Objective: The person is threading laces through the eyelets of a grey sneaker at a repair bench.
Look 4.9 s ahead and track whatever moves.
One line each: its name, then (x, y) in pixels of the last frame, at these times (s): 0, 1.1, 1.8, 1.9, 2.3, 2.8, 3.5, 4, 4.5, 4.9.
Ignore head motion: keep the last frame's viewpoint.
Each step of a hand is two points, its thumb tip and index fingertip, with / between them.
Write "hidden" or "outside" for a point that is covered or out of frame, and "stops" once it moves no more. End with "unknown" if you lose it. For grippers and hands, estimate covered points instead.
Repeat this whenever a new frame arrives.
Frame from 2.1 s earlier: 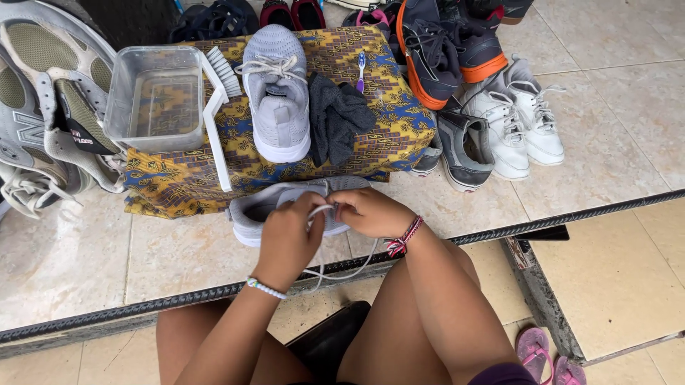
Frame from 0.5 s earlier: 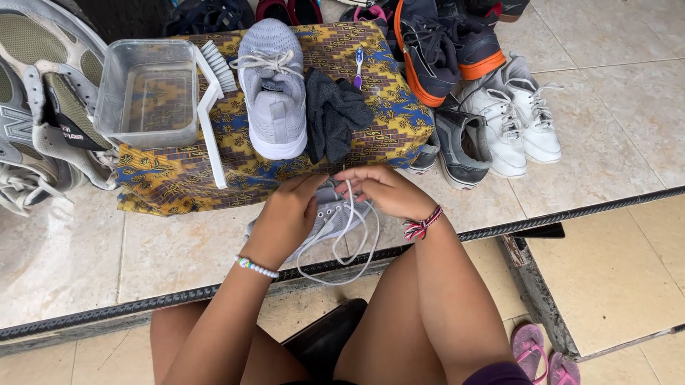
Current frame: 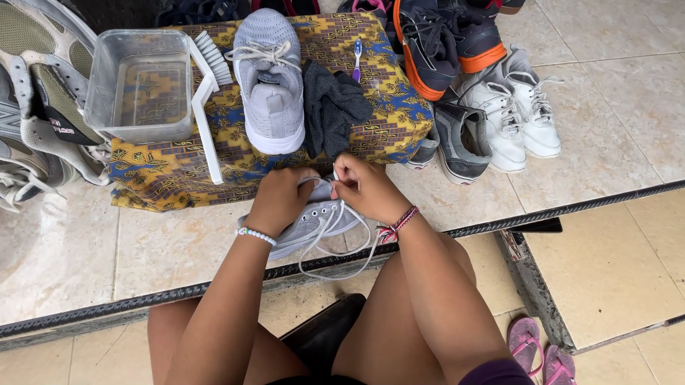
white shoelace: (337, 227) (326, 235) (326, 235) (327, 235) (329, 233) (336, 220) (326, 208) (326, 204) (322, 188) (331, 192)
left hand: (312, 181)/(316, 176) (313, 175)/(318, 177) (317, 176)/(320, 175) (317, 176)/(319, 176) (319, 178)/(317, 179) (315, 173)/(319, 171) (315, 195)/(322, 183) (310, 192)/(315, 178) (307, 189)/(304, 181) (318, 183)/(304, 191)
right hand: (328, 188)/(336, 185) (320, 184)/(313, 186) (322, 185)/(323, 195) (323, 184)/(326, 195) (324, 186)/(326, 178) (326, 183)/(323, 176) (333, 206)/(350, 211) (338, 174)/(334, 204) (354, 159)/(348, 168) (341, 161)/(341, 172)

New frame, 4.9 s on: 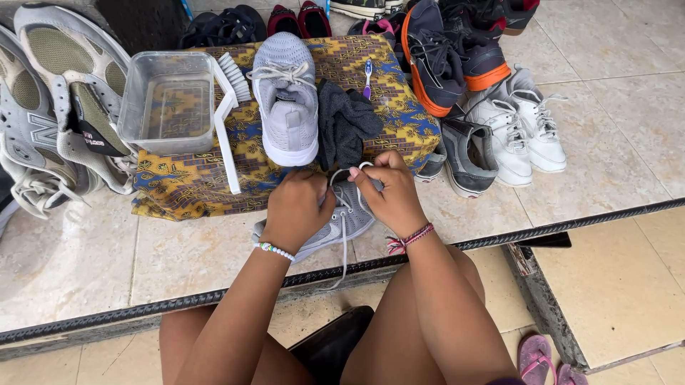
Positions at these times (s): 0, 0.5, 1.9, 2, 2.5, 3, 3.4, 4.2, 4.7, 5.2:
white shoelace: (342, 201) (346, 203) (338, 212) (339, 210) (339, 208) (339, 216) stops
left hand: (330, 192)/(317, 199) (330, 222)/(323, 211) (327, 222)/(325, 219) (328, 223)/(323, 219) (329, 226)/(324, 218) (327, 226)/(325, 220) (328, 226)/(326, 223) (327, 226)/(329, 219) stops
right hand: (353, 171)/(353, 182) (372, 239)/(381, 219) (340, 203)/(337, 216) (337, 203)/(334, 210) (339, 199)/(330, 189) (335, 213)/(339, 215) (334, 213)/(336, 215) (333, 214)/(343, 215) (332, 212)/(345, 211) (336, 211)/(341, 213)

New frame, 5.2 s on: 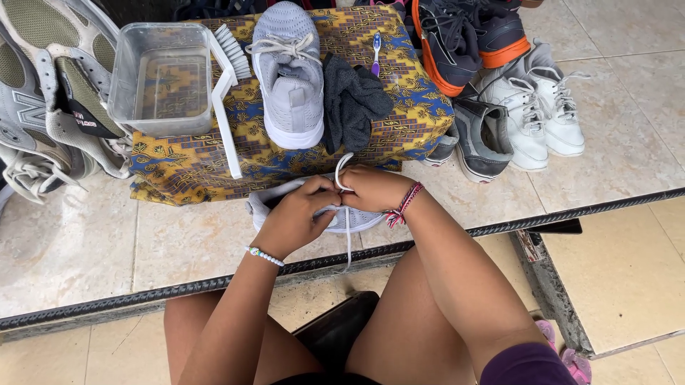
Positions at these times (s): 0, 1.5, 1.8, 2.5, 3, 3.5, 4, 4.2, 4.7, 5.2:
white shoelace: (346, 201) (344, 199) (344, 197) (346, 194) (344, 198) (343, 202) (337, 201) (332, 204) (341, 194) (343, 198)
left hand: (333, 211)/(339, 207) (331, 209)/(337, 204) (335, 211)/(336, 204) (330, 213)/(332, 205) (334, 214)/(332, 199) (329, 214)/(333, 201) (320, 203)/(318, 188) (319, 199)/(319, 188) (319, 201)/(322, 190) (323, 197)/(327, 187)
right hand: (342, 197)/(347, 200) (342, 197)/(340, 202) (337, 199)/(335, 201) (337, 200)/(336, 201) (336, 202)/(338, 205) (338, 204)/(326, 195) (342, 209)/(341, 200) (331, 210)/(329, 205) (356, 179)/(362, 151) (331, 207)/(333, 208)

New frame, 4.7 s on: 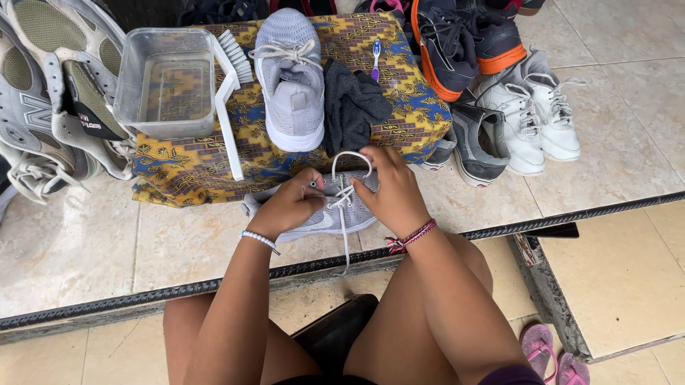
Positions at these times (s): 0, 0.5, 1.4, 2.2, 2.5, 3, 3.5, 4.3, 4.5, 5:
white shoelace: (342, 195) (345, 198) (344, 202) (342, 205) (330, 217) (340, 189) (365, 185) (360, 184) (360, 195) (345, 210)
left hand: (321, 202)/(324, 191) (325, 198)/(329, 188) (325, 199)/(329, 190) (323, 197)/(327, 192) (321, 190)/(327, 203) (326, 195)/(323, 205) (365, 175)/(373, 179) (337, 165)/(351, 158) (339, 176)/(349, 171) (316, 190)/(328, 184)
right hand: (358, 180)/(364, 153) (333, 207)/(335, 208) (347, 190)/(346, 202) (358, 216)/(340, 212) (340, 213)/(343, 215) (363, 180)/(367, 189) (361, 168)/(347, 164) (356, 180)/(346, 142) (358, 195)/(336, 169) (348, 177)/(364, 190)

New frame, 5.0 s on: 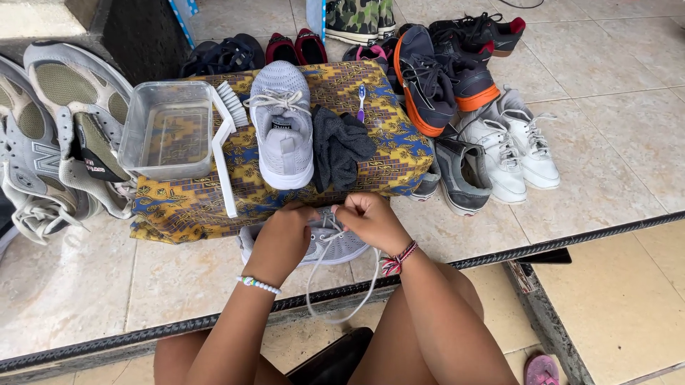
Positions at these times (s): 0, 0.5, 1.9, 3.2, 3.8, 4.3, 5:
grey knit sneaker: (315, 240) (309, 245) (303, 246) (308, 248) (316, 242) (312, 249) (304, 251)
white shoelace: (332, 244) (323, 241) (323, 251) (326, 243) (357, 207) (331, 214) (340, 216)
left hand: (304, 225)/(315, 219) (303, 231)/(303, 214) (305, 207)/(309, 209) (301, 242)/(299, 222) (301, 238)/(298, 219) (315, 232)/(302, 214) (319, 238)/(319, 228)
right hand: (334, 211)/(349, 224) (335, 220)/(327, 218) (318, 222)/(316, 225) (337, 215)/(335, 208) (435, 209)/(429, 230) (341, 217)/(334, 214) (330, 241)/(327, 228)

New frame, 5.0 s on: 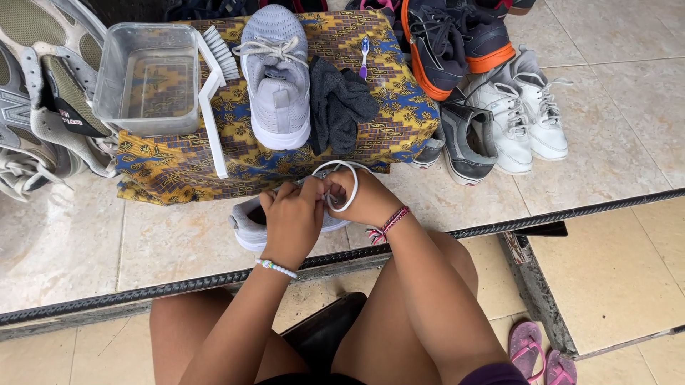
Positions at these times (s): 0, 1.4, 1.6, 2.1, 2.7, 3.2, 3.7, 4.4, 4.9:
grey knit sneaker: (300, 216) (300, 214) (300, 213) (301, 209) (301, 207) (306, 205) (312, 205) stops
white shoelace: (338, 182) (314, 185) (314, 183) (319, 183) (327, 184) (329, 197) stops
left hand: (316, 203)/(316, 194) (294, 162)/(301, 185) (298, 191)/(301, 197) (284, 219)/(288, 208) (300, 218)/(298, 204) (311, 211)/(310, 201) (311, 211)/(310, 205) (314, 210)/(303, 197) (314, 210)/(308, 202)
right hand: (327, 207)/(324, 194) (336, 188)/(332, 182) (339, 172)/(336, 170) (325, 175)/(318, 169) (316, 195)/(317, 165) (323, 203)/(313, 198) stops

